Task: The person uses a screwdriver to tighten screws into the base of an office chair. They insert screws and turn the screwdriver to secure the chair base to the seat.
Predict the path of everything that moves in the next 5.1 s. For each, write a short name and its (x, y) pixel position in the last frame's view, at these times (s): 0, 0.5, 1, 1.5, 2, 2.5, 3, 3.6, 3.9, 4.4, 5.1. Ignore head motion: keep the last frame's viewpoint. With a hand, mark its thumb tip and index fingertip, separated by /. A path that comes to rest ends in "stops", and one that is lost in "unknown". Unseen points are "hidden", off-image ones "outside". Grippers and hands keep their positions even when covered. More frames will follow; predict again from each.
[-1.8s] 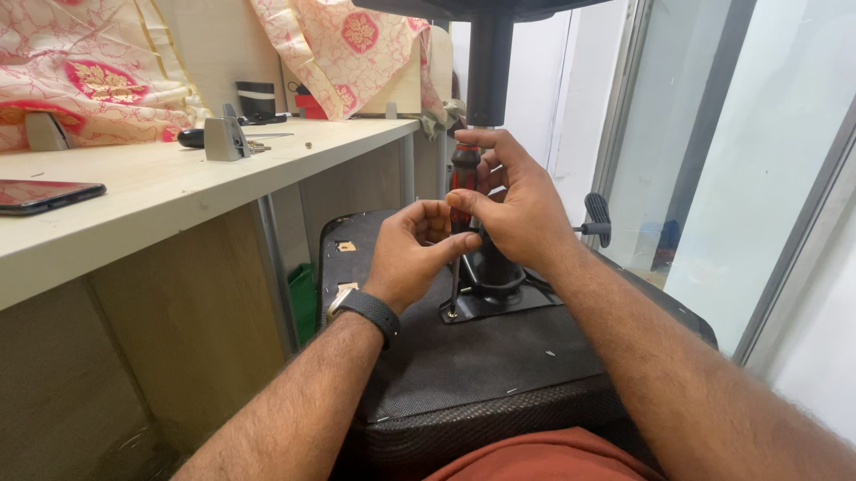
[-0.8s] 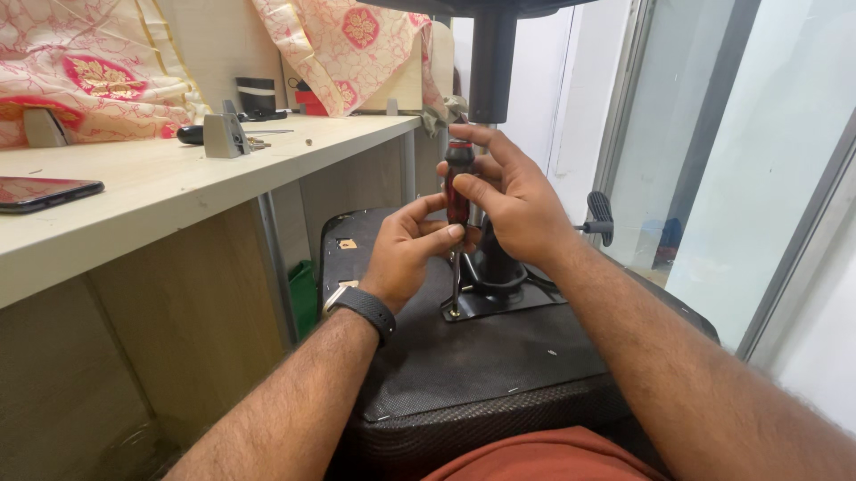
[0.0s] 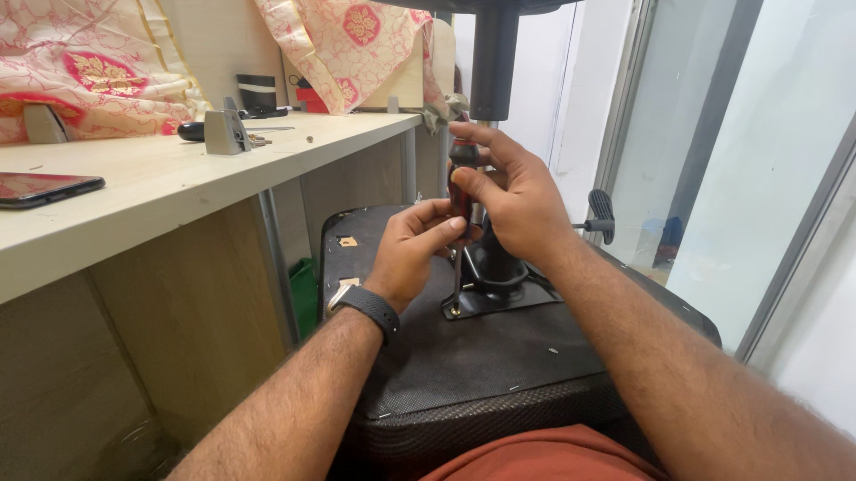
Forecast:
left hand: (462, 221)/(468, 207) (466, 226)/(461, 205) (469, 231)/(454, 200) (471, 234)/(453, 194) (462, 223)/(456, 197) (457, 220)/(450, 193) (465, 225)/(448, 193) (466, 230)/(447, 198) (459, 223)/(453, 199) (467, 228)/(449, 200) (463, 225)/(445, 194)
right hand: (457, 174)/(454, 130) (463, 169)/(458, 119) (444, 185)/(447, 138) (440, 189)/(454, 140) (452, 180)/(451, 131) (460, 169)/(459, 115) (450, 180)/(461, 136) (441, 191)/(454, 138) (464, 168)/(461, 118) (450, 180)/(461, 135) (448, 184)/(457, 137)

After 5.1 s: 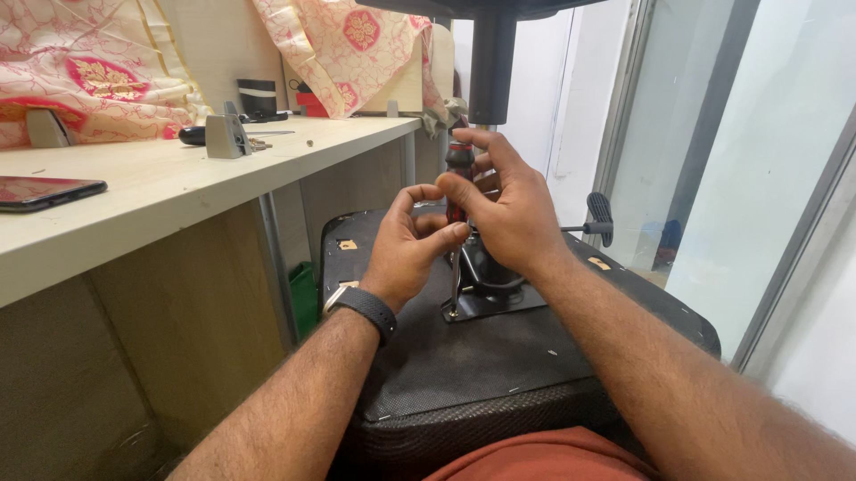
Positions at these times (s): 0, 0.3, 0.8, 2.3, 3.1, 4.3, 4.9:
right hand: (447, 183)/(456, 137) (453, 184)/(455, 128) (459, 169)/(456, 128) (457, 176)/(463, 122) (453, 187)/(453, 131) (436, 187)/(452, 135) (445, 187)/(444, 138)

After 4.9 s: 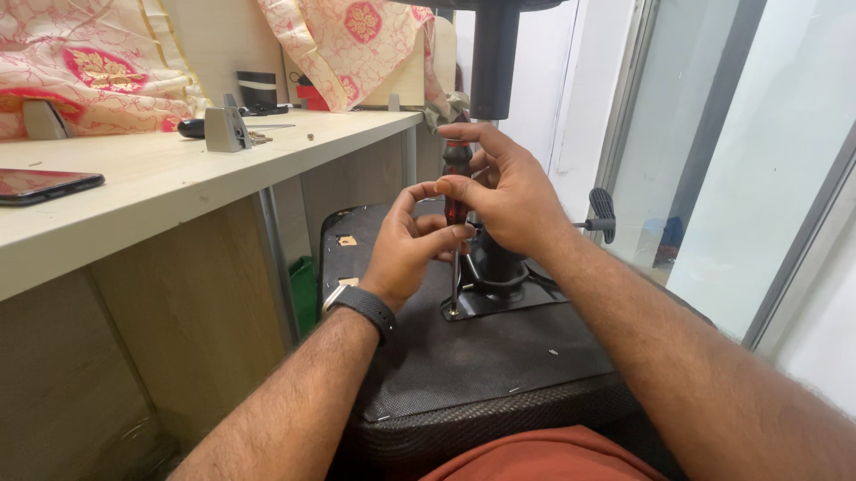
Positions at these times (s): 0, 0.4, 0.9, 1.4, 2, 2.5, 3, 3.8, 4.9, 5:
left hand: (463, 228)/(445, 189) (466, 226)/(449, 190) (467, 225)/(437, 182) (458, 219)/(444, 177) (463, 231)/(437, 179) (451, 219)/(440, 174) (460, 220)/(451, 175) (464, 225)/(443, 176) (456, 222)/(436, 173) (460, 226)/(433, 173)
right hand: (445, 183)/(445, 134) (438, 187)/(453, 136) (441, 190)/(447, 129) (456, 166)/(457, 126) (448, 186)/(469, 141) (452, 182)/(454, 133) (442, 180)/(463, 138) (450, 172)/(461, 132) (456, 187)/(450, 129) (452, 188)/(450, 130)

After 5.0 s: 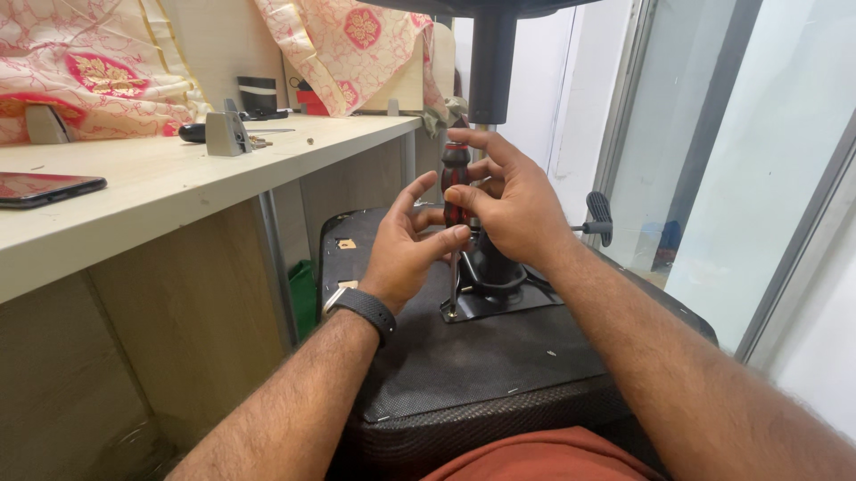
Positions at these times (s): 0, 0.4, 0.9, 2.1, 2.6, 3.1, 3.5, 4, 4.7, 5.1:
red and black screwdriver: (453, 220) (463, 219) (451, 221) (464, 224) (454, 221) (455, 217) (506, 203) (608, 291) (595, 296) (598, 310)
black office chair seat with base mechanism: (502, 326) (502, 326) (502, 326) (502, 326) (502, 326) (502, 326) (502, 326) (502, 323) (505, 323) (490, 312)
brass screw: (452, 315) (453, 315) (452, 316) (453, 319) (452, 313) (454, 312) (391, 274) stops
left hand: (461, 229)/(433, 177) (459, 227)/(446, 180) (467, 235)/(446, 181) (467, 235)/(446, 186) (471, 229)/(449, 182) (457, 221)/(447, 181) (495, 288)/(467, 221) (513, 338)/(466, 243) (506, 322)/(456, 254) (453, 300)/(450, 244)
right hand: (453, 192)/(451, 134) (449, 188)/(464, 139) (444, 192)/(446, 135) (445, 189)/(471, 151) (441, 194)/(451, 137) (458, 179)/(463, 134) (528, 147)/(533, 126) (548, 255)/(554, 263) (534, 288)/(552, 293) (531, 289)/(537, 297)

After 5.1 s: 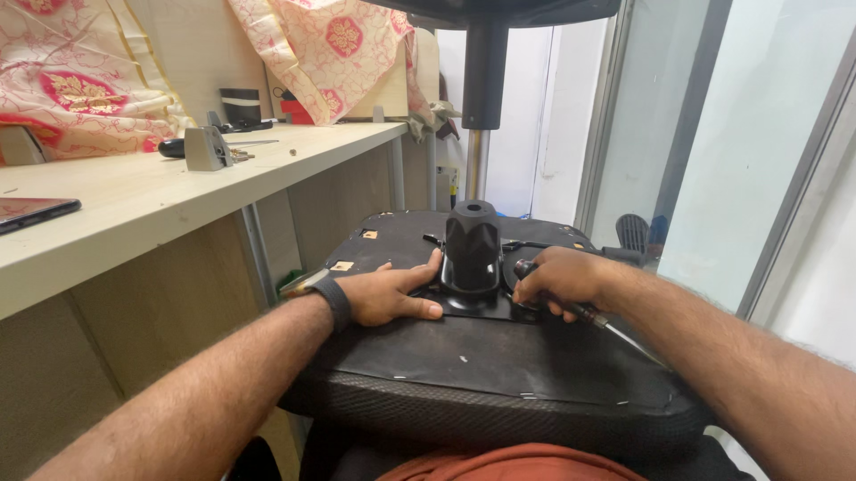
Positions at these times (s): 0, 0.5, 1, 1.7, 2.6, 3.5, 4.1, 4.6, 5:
red and black screwdriver: (586, 314) (573, 323) (540, 295) (539, 313) (537, 317) (546, 312) (552, 308) stops
black office chair seat with base mechanism: (476, 321) (470, 318) (454, 318) (438, 312) stops
left hand: (440, 309)/(436, 251) (407, 301)/(419, 251) (414, 300)/(423, 244) (308, 130)/(306, 123) (259, 137)/(259, 126) (388, 117)/(385, 122) (479, 290)/(483, 288) (482, 286)/(481, 292) (496, 299)/(491, 283)
right hand: (518, 294)/(525, 302) (509, 299)/(499, 303) (489, 257)/(480, 249) (476, 280)/(467, 263) (474, 280)/(466, 266) (491, 268)/(475, 256) (513, 250)/(491, 246) stops

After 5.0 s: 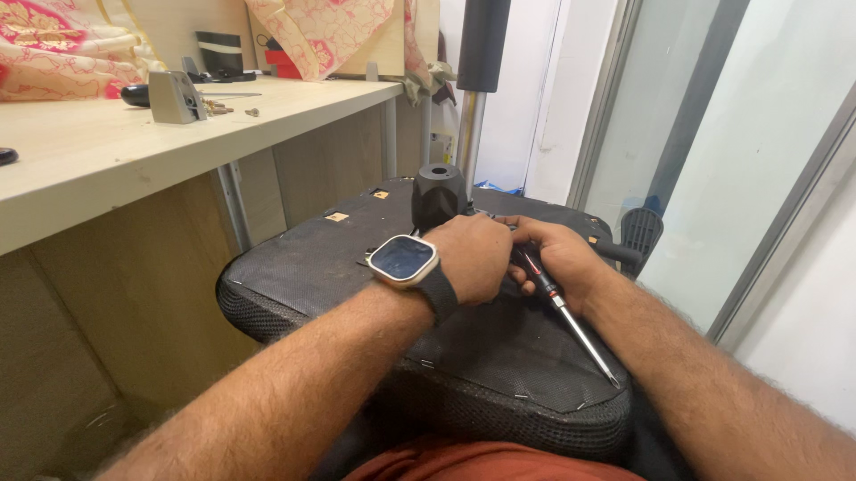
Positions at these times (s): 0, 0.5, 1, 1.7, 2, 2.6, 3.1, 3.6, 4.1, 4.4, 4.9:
red and black screwdriver: (554, 297) (559, 292) (559, 286) (531, 215) (519, 186) (512, 190) (492, 185) stops
left hand: (495, 283)/(490, 265) (506, 279)/(498, 276) (497, 291)/(507, 283) (489, 291)/(494, 280) (490, 295)/(491, 281) (491, 297)/(491, 282) (490, 294)/(484, 285) (491, 293)/(491, 284) (491, 291)/(491, 283) (496, 289)/(492, 273) (505, 244)/(500, 239)
right hand: (514, 231)/(489, 227) (526, 225)/(501, 217) (530, 220)/(506, 209) (560, 139)/(558, 112) (541, 98)/(541, 66) (524, 106)/(526, 76) (500, 116)/(488, 70) (465, 157)/(482, 77) (489, 139)/(493, 71) (478, 149)/(498, 70) (498, 126)/(498, 69)

